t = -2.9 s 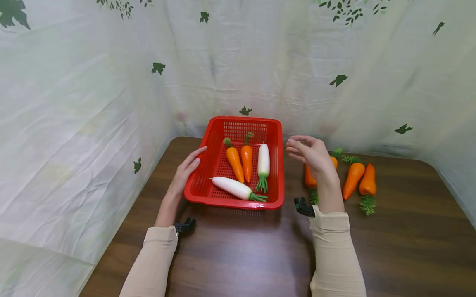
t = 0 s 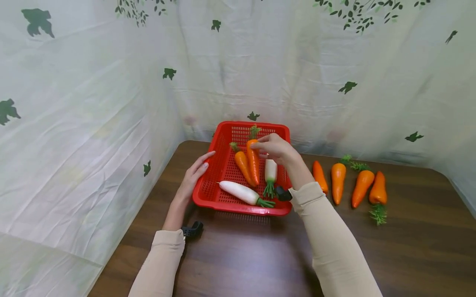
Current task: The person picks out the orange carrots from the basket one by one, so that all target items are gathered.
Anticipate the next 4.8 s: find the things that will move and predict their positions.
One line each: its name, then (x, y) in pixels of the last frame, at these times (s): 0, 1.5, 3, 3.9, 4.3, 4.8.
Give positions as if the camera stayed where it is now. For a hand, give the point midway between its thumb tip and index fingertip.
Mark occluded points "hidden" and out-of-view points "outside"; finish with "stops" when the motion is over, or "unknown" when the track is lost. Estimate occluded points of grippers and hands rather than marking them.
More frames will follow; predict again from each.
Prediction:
orange carrot with green top: (254, 159) (320, 175) hidden (394, 192) stops
right hand: (245, 146) (314, 157) unknown

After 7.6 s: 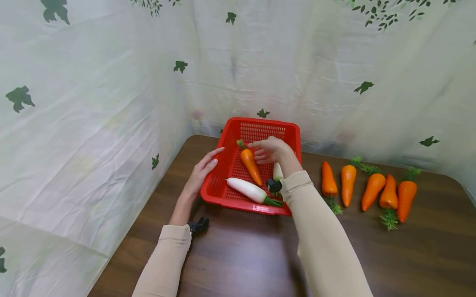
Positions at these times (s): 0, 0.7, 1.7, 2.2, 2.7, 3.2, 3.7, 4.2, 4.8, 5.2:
orange carrot with green top: (251, 166) (248, 165) (263, 149) (287, 153) (297, 162) (337, 167) (362, 170) (421, 183) (434, 203) (434, 204)
right hand: (249, 143) (245, 160) (257, 150) (280, 153) (291, 159) (328, 164) (352, 169) (405, 182) (429, 204) unknown

